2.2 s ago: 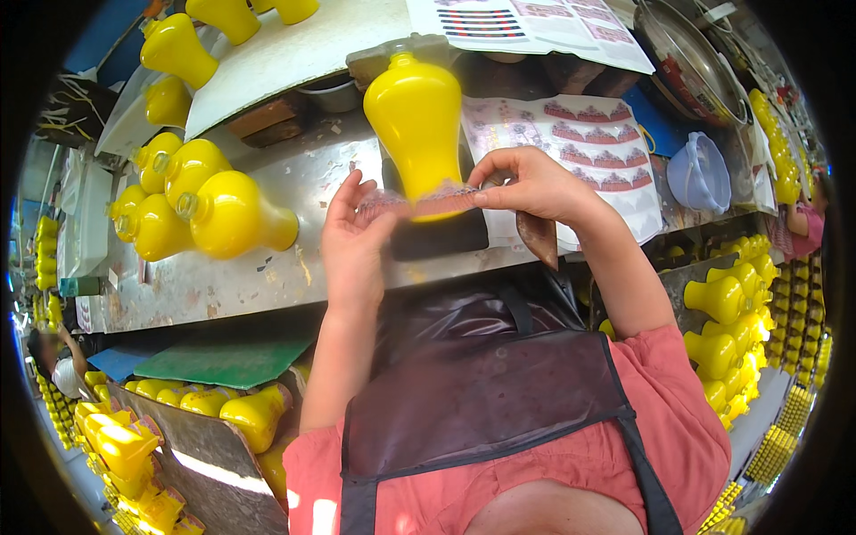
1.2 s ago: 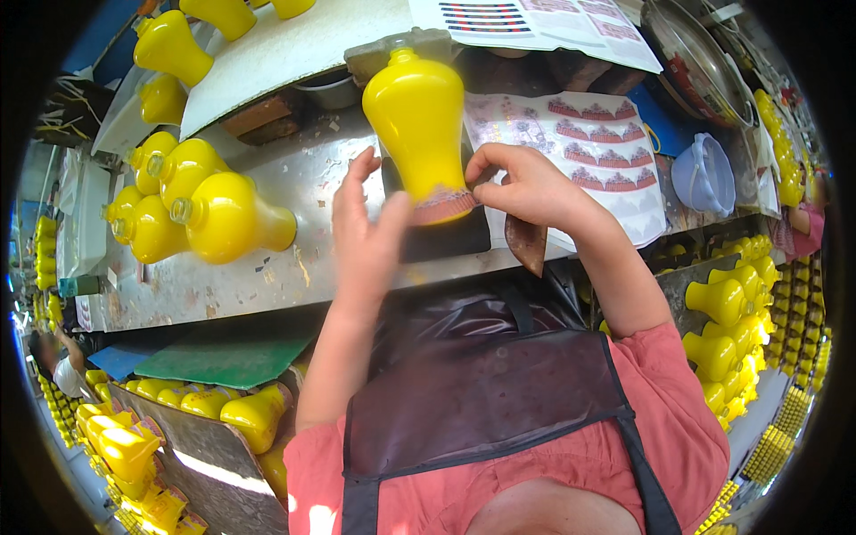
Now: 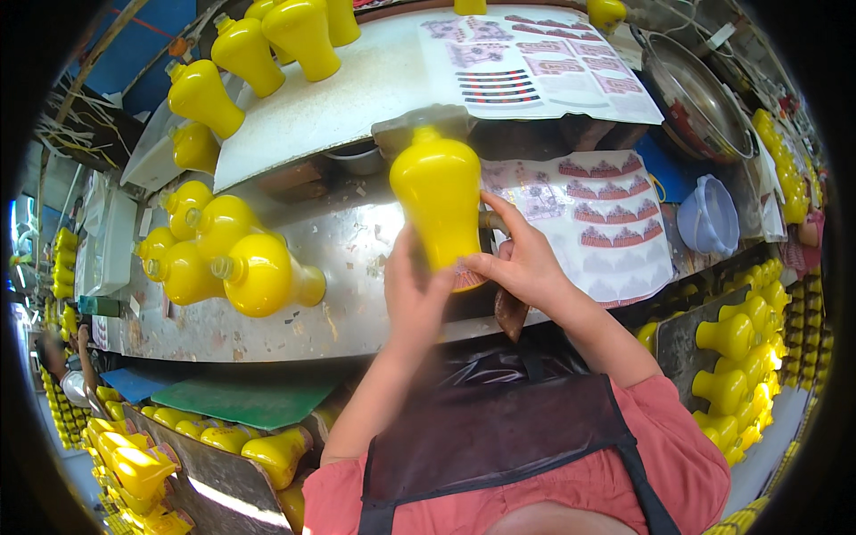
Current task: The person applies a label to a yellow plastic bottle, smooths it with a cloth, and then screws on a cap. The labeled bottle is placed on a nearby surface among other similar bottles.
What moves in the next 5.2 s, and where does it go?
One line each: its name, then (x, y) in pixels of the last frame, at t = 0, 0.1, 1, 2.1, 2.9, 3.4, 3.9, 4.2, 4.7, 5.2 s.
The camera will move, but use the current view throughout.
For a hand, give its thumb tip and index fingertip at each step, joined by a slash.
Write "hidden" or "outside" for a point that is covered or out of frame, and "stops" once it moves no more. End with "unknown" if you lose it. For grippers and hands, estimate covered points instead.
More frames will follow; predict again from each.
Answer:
left hand: (444, 267)/(407, 220) (442, 268)/(409, 223) (410, 265)/(395, 221) (444, 270)/(414, 223) (442, 268)/(409, 221) (440, 269)/(409, 223) (439, 265)/(410, 222) (439, 264)/(407, 224) (444, 267)/(413, 226) (445, 267)/(413, 224)

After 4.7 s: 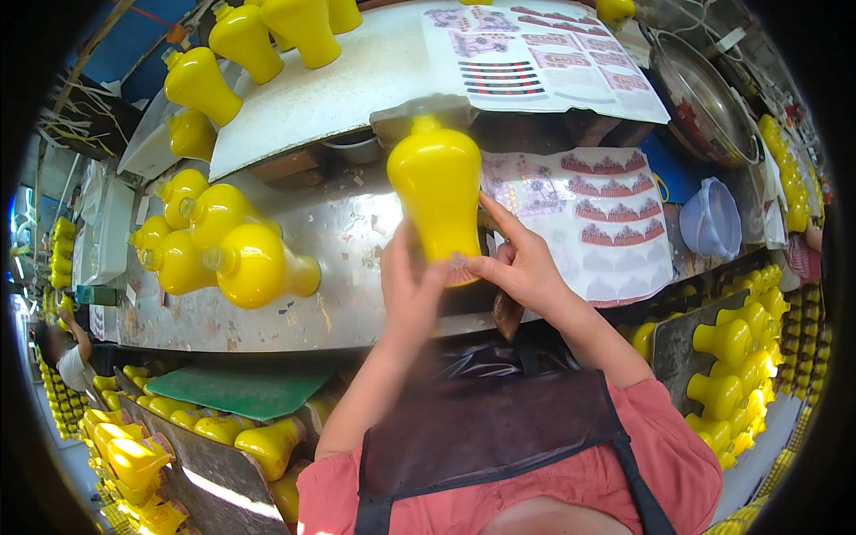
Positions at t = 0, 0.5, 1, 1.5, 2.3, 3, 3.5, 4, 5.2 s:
flat brown squeegee: (508, 312) (509, 310) (486, 241) (504, 225) (498, 228) (493, 231) (490, 236) (487, 241) (496, 353)
small grey cloth: hidden hidden hidden (552, 192) (500, 274) (489, 248) (478, 221) hidden (488, 297)
left hand: (441, 260)/(411, 218) (442, 260)/(410, 215) (456, 268)/(403, 207) (450, 265)/(404, 209) (446, 252)/(405, 206) (433, 260)/(405, 208) (402, 258)/(399, 225) (461, 299)/(424, 255) (462, 305)/(426, 256)
right hand: (468, 262)/(483, 193) (478, 253)/(485, 196) (498, 243)/(496, 214) (520, 217)/(512, 197) (489, 298)/(479, 248) (499, 240)/(500, 213) (465, 262)/(450, 241) (498, 248)/(503, 218) (484, 302)/(488, 235)

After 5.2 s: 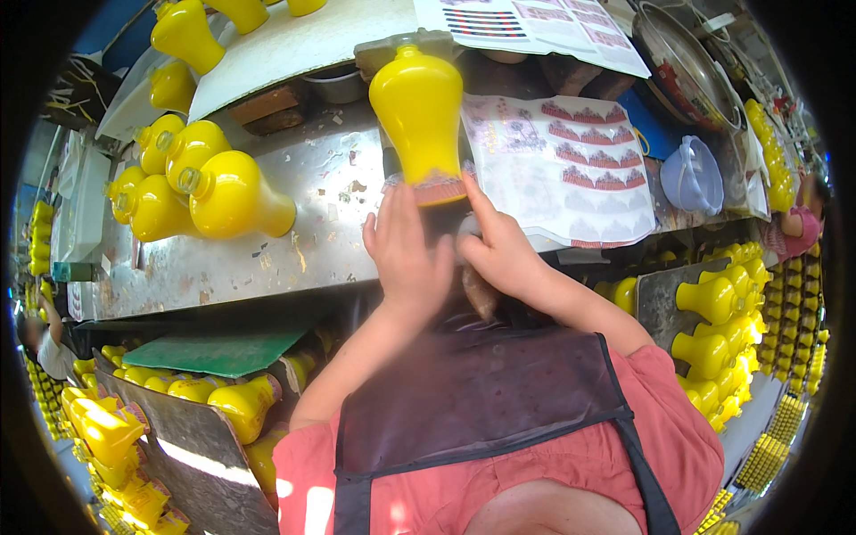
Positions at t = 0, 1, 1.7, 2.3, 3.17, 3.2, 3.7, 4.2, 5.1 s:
pink patterned label strip: (436, 190) (446, 181) (452, 174) (429, 186) (444, 184) (445, 184) (448, 179) (443, 180) (431, 185)
flat brown squeegee: (480, 289) (474, 244) (483, 237) (491, 224) (506, 230) (507, 229) (506, 234) (485, 242) (491, 248)
small grey cloth: (469, 230) hidden hidden (501, 135) hidden hidden hidden hidden hidden
left hand: (443, 239)/(406, 184) (446, 231)/(406, 181) (444, 220)/(432, 188) (443, 188)/(397, 119) (428, 183)/(384, 133) (429, 183)/(384, 134) (430, 179)/(379, 137) (430, 180)/(381, 138) (436, 193)/(392, 134)
right hand: (466, 235)/(468, 169) (439, 193)/(472, 112) (449, 190)/(473, 104) (457, 178)/(470, 118) (462, 178)/(464, 188) (461, 179)/(463, 187) (464, 178)/(460, 189) (458, 181)/(459, 189) (481, 186)/(467, 149)

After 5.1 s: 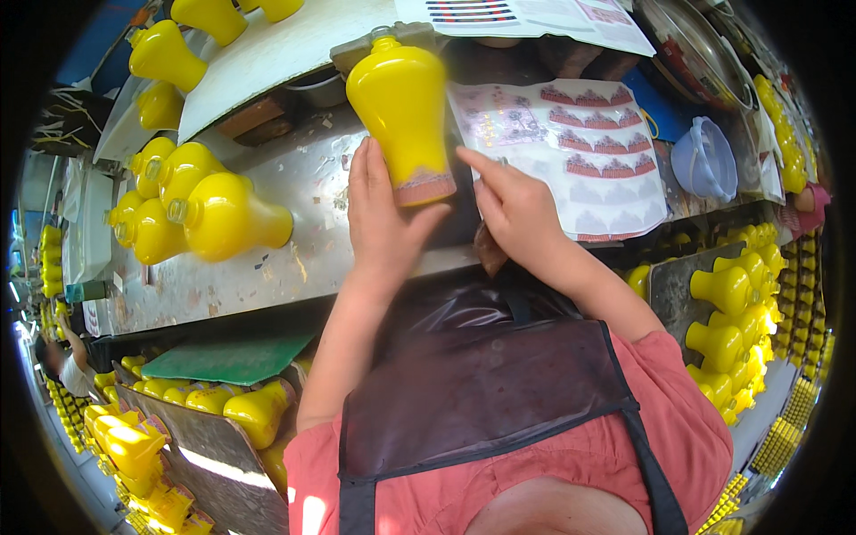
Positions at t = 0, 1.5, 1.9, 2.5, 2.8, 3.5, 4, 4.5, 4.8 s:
pink patterned label strip: (424, 187) (426, 190) (427, 190) (424, 184) (424, 188) (424, 188) (418, 186) (408, 190) (404, 189)
flat brown squeegee: (491, 250) (484, 239) (484, 239) (490, 234) (487, 244) (483, 241) (482, 240) (449, 183) (426, 187)
left hand: (431, 194)/(377, 139) (408, 175)/(364, 134) (409, 175)/(365, 135) (429, 182)/(368, 133) (401, 179)/(368, 132) (412, 181)/(367, 140) (427, 187)/(374, 135) (432, 197)/(373, 138) (432, 198)/(374, 140)
right hand: (477, 185)/(459, 147) (437, 182)/(437, 143) (437, 182)/(437, 145) (451, 175)/(439, 151) (447, 176)/(441, 136) (438, 183)/(443, 136) (438, 184)/(443, 138) (462, 180)/(461, 152) (448, 188)/(426, 172)

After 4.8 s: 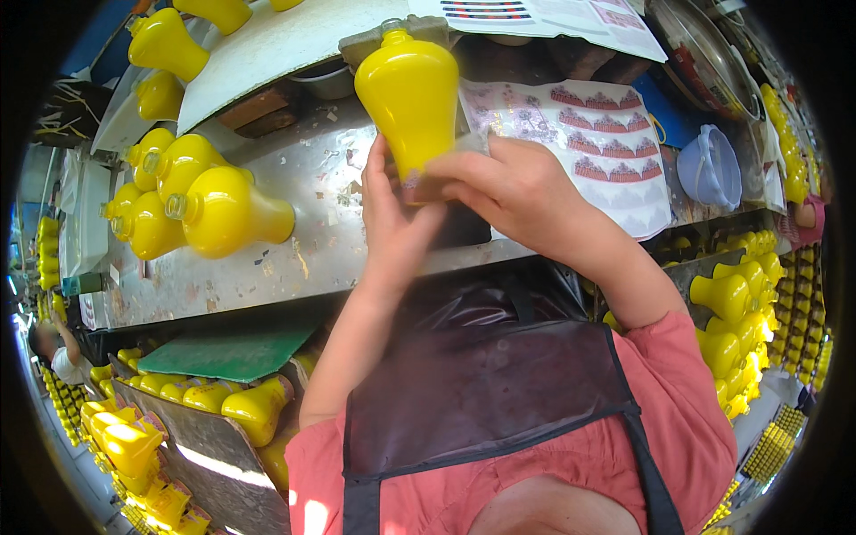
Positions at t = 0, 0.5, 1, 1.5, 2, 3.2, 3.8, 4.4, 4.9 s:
flat brown squeegee: (436, 187) (435, 179) (461, 181) (484, 195) (468, 204) (483, 187) (465, 179) (447, 172) (460, 210)
small grey cloth: (472, 143) (478, 136) (499, 153) (516, 167) (506, 177) hidden (440, 127) (495, 136) (501, 158)
left hand: (440, 197)/(382, 136) (442, 191)/(384, 132) (434, 197)/(379, 134) (427, 191)/(398, 129) (426, 187)/(391, 123) (424, 192)/(380, 119) (429, 191)/(385, 120) (443, 195)/(384, 122) (438, 191)/(378, 114)
right hand: (458, 189)/(437, 172) (463, 173)/(448, 150) (475, 174)/(473, 141) (483, 170)/(487, 146) (479, 185)/(481, 166) (488, 172)/(487, 149) (442, 170)/(431, 154) (467, 169)/(454, 150) (467, 189)/(465, 167)

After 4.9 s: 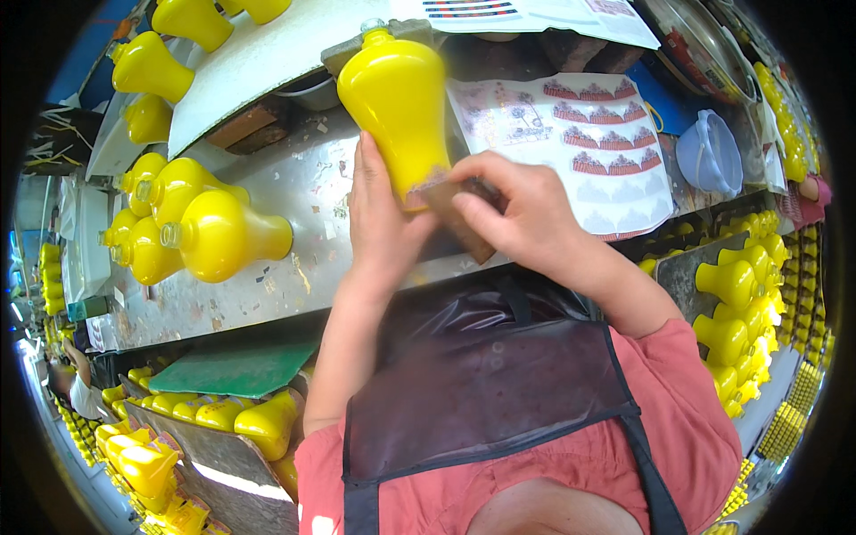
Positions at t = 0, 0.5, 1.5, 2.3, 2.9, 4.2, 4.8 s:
pink patterned label strip: (420, 191) (420, 193) (423, 192) (415, 194) (396, 196) (420, 201) (425, 200)
flat brown squeegee: (457, 218) (472, 214) (420, 144) (433, 141) (425, 130) (443, 188) (447, 192)
small grey cloth: (496, 162) (503, 180) (454, 96) (479, 88) (485, 73) (495, 169) (491, 187)
left hand: (435, 197)/(367, 125) (421, 202)/(366, 131) (439, 193)/(357, 131) (427, 200)/(360, 133) (396, 196)/(369, 142) (424, 202)/(371, 148) (410, 207)/(385, 155)
right hand: (463, 197)/(459, 174) (476, 182)/(476, 168) (439, 164)/(424, 150) (451, 153)/(433, 129) (436, 126)/(424, 96) (464, 208)/(451, 191) (486, 211)/(461, 198)

